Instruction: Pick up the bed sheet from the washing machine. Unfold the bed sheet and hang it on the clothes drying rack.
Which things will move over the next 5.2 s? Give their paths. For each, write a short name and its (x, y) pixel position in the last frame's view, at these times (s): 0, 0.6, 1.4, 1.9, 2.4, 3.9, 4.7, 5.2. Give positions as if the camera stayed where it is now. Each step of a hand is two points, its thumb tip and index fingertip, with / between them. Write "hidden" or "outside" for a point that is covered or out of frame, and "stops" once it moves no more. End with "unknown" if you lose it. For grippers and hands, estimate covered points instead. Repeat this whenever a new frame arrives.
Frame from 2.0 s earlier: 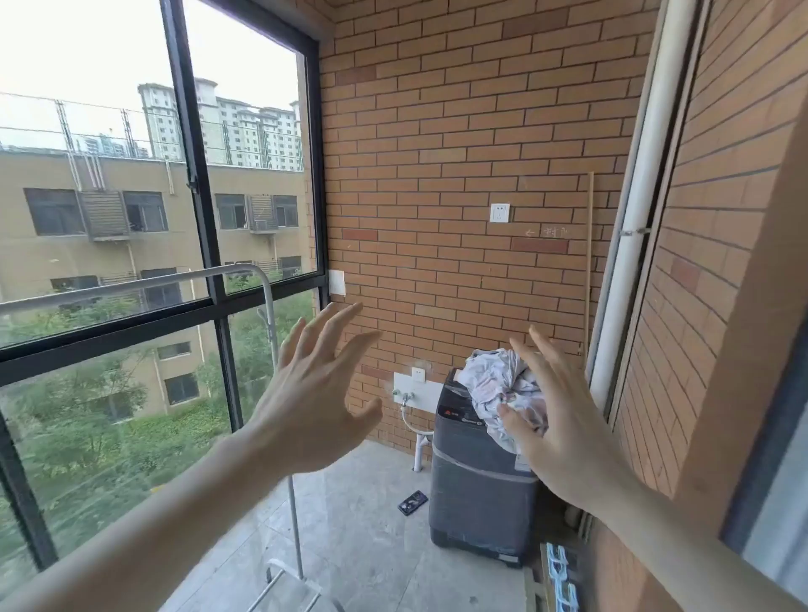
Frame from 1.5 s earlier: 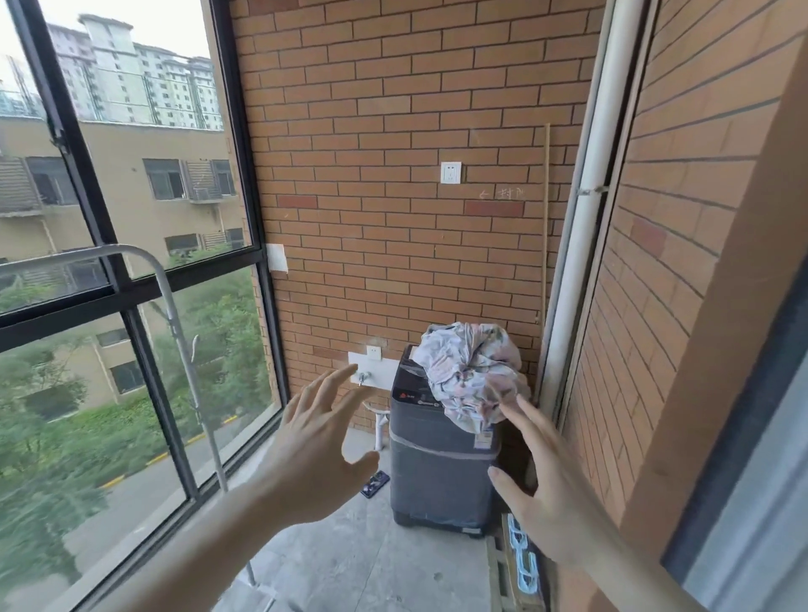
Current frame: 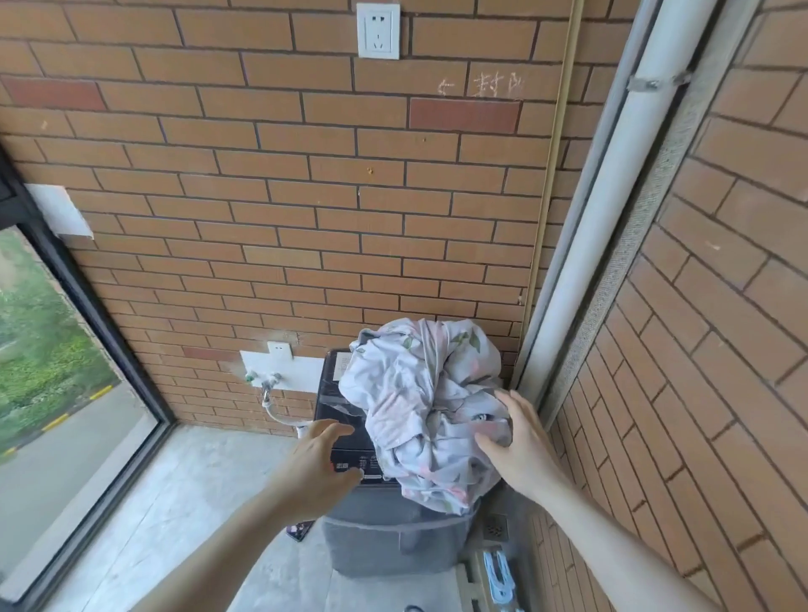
floral bed sheet: (425, 406) (434, 390) (419, 384) (348, 429) outside hidden hidden hidden
left hand: (358, 469)/(354, 426) (428, 416)/(395, 386) (369, 411)/(372, 418) (304, 552)/(323, 509) outside unknown
right hand: (478, 433)/(496, 391) (448, 356)/(477, 329) (434, 347)/(446, 344) (379, 368)/(386, 355) outside unknown

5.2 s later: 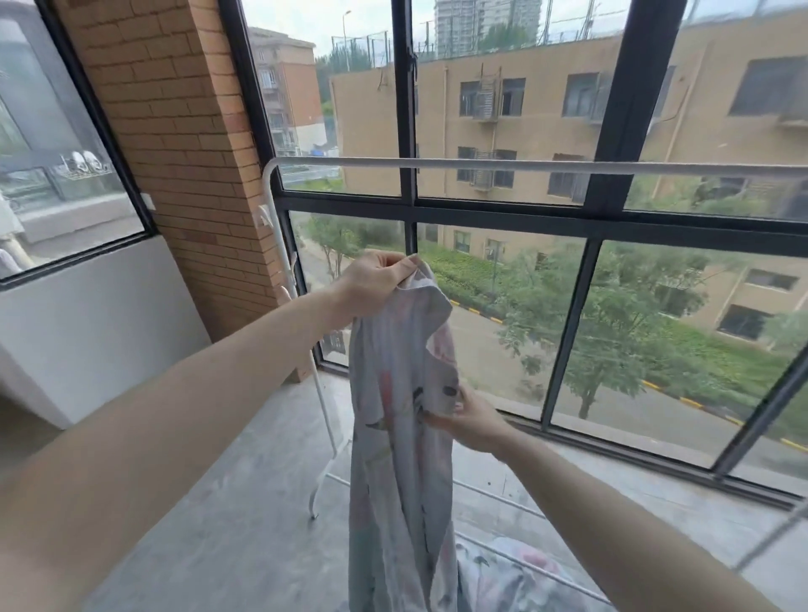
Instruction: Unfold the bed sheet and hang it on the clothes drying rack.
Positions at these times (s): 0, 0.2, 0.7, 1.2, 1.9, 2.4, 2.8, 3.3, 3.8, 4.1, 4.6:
floral bed sheet: (404, 461) (377, 447) (392, 382) (425, 405) (402, 397) (368, 374) (386, 287) (388, 237) (352, 293) (314, 282) (354, 271)
left hand: (414, 257)/(410, 286) (358, 272)/(348, 302) (313, 225)/(320, 211) (378, 285)/(384, 298) (365, 283)/(375, 282) (341, 177)/(354, 195) (261, 105)/(271, 123) (225, 50)/(241, 74) (241, 63)/(231, 89) (262, 24)/(230, 60) (188, 94)/(210, 112)
right hand: (417, 415)/(432, 390) (438, 404)/(443, 426) (445, 213)/(459, 245) (456, 255)/(459, 288) (450, 264)/(468, 301) (441, 401)/(455, 433) (600, 11)/(564, 30) outside (436, 130)/(479, 134) (381, 302)/(401, 283) (497, 139)/(486, 153)

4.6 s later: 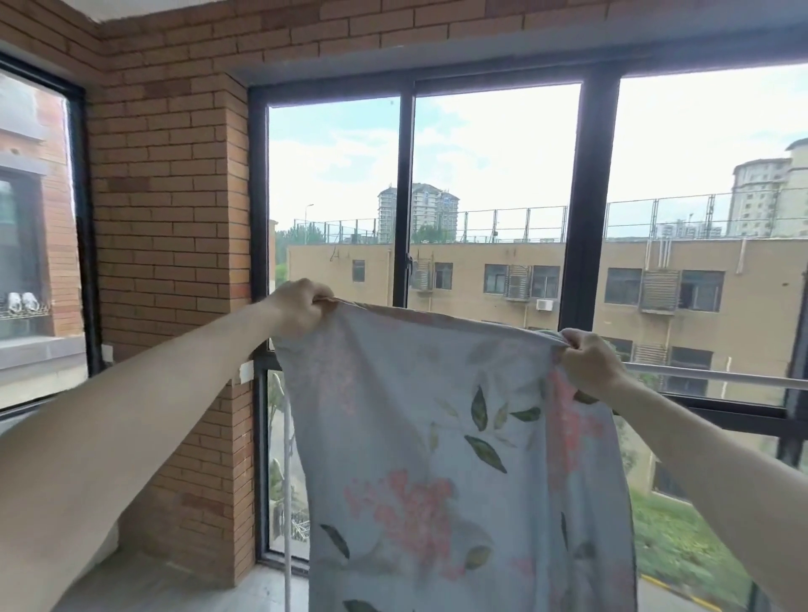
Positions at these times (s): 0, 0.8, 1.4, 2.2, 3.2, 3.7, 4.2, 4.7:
floral bed sheet: (457, 461) (476, 445) (490, 453) (476, 443) (505, 470) (519, 461) (484, 493) (512, 510)
left hand: (320, 303)/(332, 316) (476, 315)/(459, 269) (470, 296)/(433, 295) (389, 275)/(354, 295) (440, 266)/(425, 300) (488, 314)/(484, 326) (487, 268)/(480, 287) (440, 303)/(412, 316)
right hand: (567, 354)/(563, 364) (516, 272)/(501, 286) (529, 311)/(568, 343) (631, 293)/(612, 294) (594, 291)/(618, 312) (533, 290)/(577, 305) (563, 543)/(558, 551) (690, 371)/(675, 379)

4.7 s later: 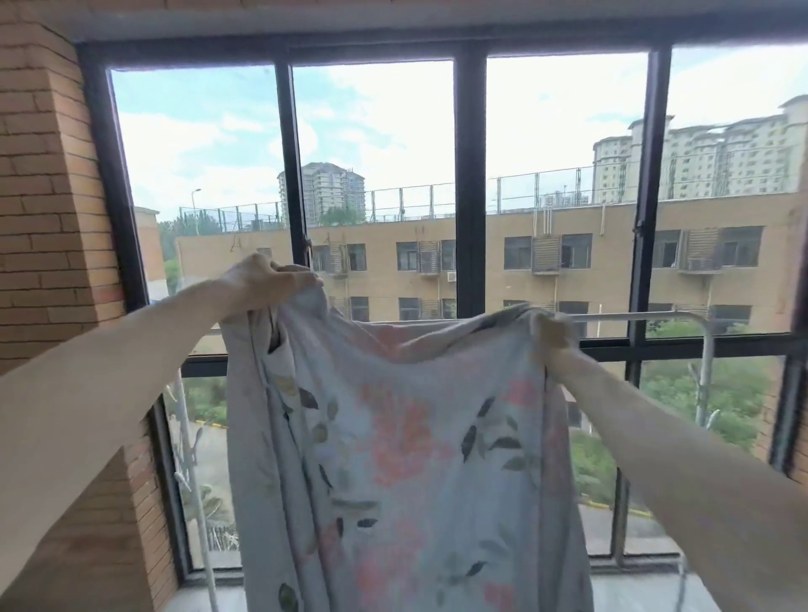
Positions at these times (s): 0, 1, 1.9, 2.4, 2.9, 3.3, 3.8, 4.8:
floral bed sheet: (404, 461) (390, 376) (383, 432) (419, 420) (396, 446) (392, 464) (406, 395) (353, 421)
left hand: (316, 279)/(289, 295) (228, 209)/(196, 248) (289, 281)/(328, 269) (393, 306)/(396, 320) (360, 245)/(362, 270) (296, 256)/(287, 279) (273, 233)/(243, 264) (348, 231)/(311, 246)
right hand: (538, 314)/(530, 322) (553, 198)/(548, 215) (463, 243)/(451, 253) (438, 253)/(446, 254) (481, 416)/(473, 418) (540, 387)/(534, 399) (534, 220)/(549, 223) (422, 375)/(416, 389)

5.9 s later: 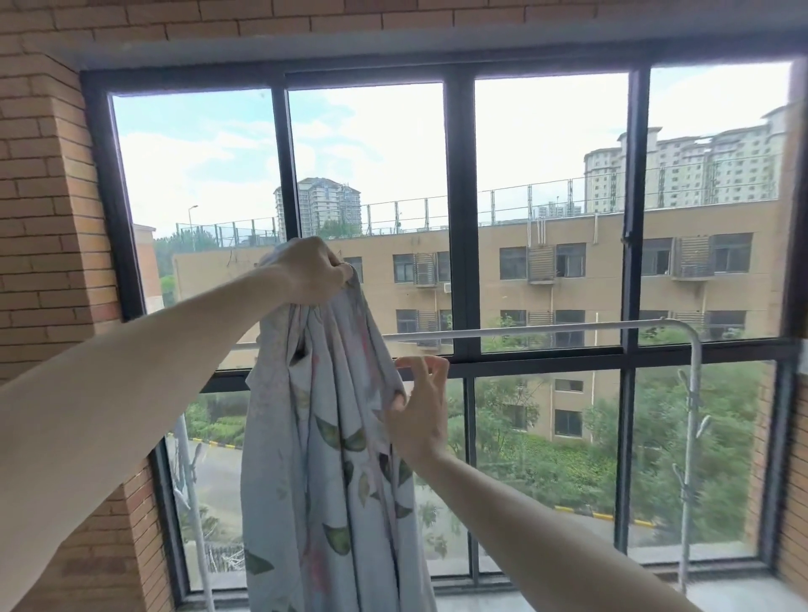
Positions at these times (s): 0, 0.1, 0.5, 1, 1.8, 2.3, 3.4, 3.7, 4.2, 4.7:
floral bed sheet: (328, 454) (332, 455) (339, 463) (380, 458) (395, 457) (410, 460) (393, 493) (403, 497) (420, 405) (425, 430)
left hand: (346, 266)/(322, 283) (344, 267)/(319, 284) (349, 268)/(323, 285) (287, 295)/(262, 319) (295, 291)/(313, 313) (439, 336)/(419, 344) (396, 293)/(385, 307) (377, 336)/(340, 336) (316, 258)/(268, 290) (358, 298)/(326, 314)
right hand: (403, 396)/(389, 375) (407, 396)/(385, 376) (404, 413)/(402, 412) (529, 295)/(521, 298) (467, 263)/(481, 287) (415, 258)/(432, 283) (518, 524)/(519, 528) (569, 438)/(557, 441) (564, 221)/(588, 251) (494, 237)/(536, 250)

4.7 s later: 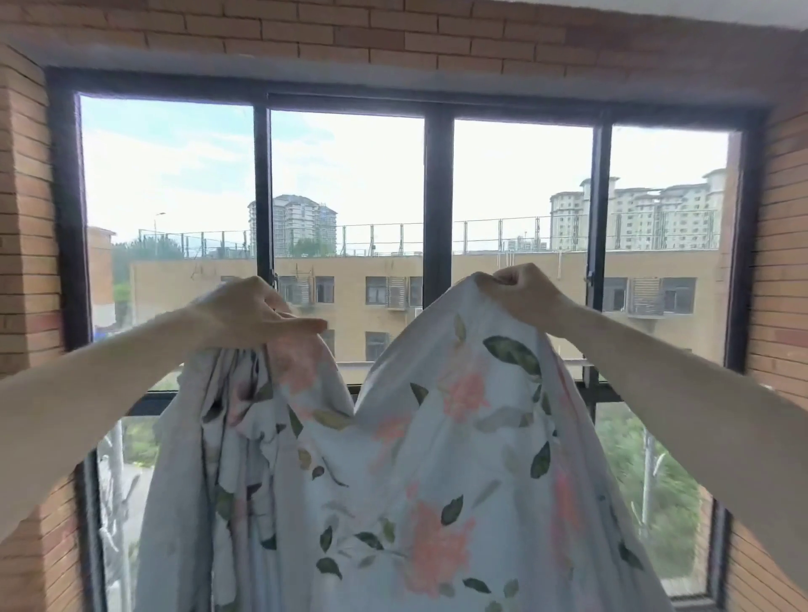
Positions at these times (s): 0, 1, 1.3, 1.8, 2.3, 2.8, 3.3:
floral bed sheet: (391, 473) (393, 495) (389, 507) (399, 529) (453, 436) (493, 425) (571, 397)
left hand: (330, 329)/(294, 344) (341, 341)/(342, 362) (314, 309)/(321, 324) (314, 339)/(296, 355) (322, 277)/(293, 305) (370, 289)/(359, 303) (460, 280)/(465, 291)
right hand: (471, 274)/(511, 291) (446, 368)/(471, 372) (557, 466)/(553, 476) (609, 402)/(600, 407) (699, 248)/(665, 243) (729, 274)/(709, 269) (749, 279)/(744, 276)

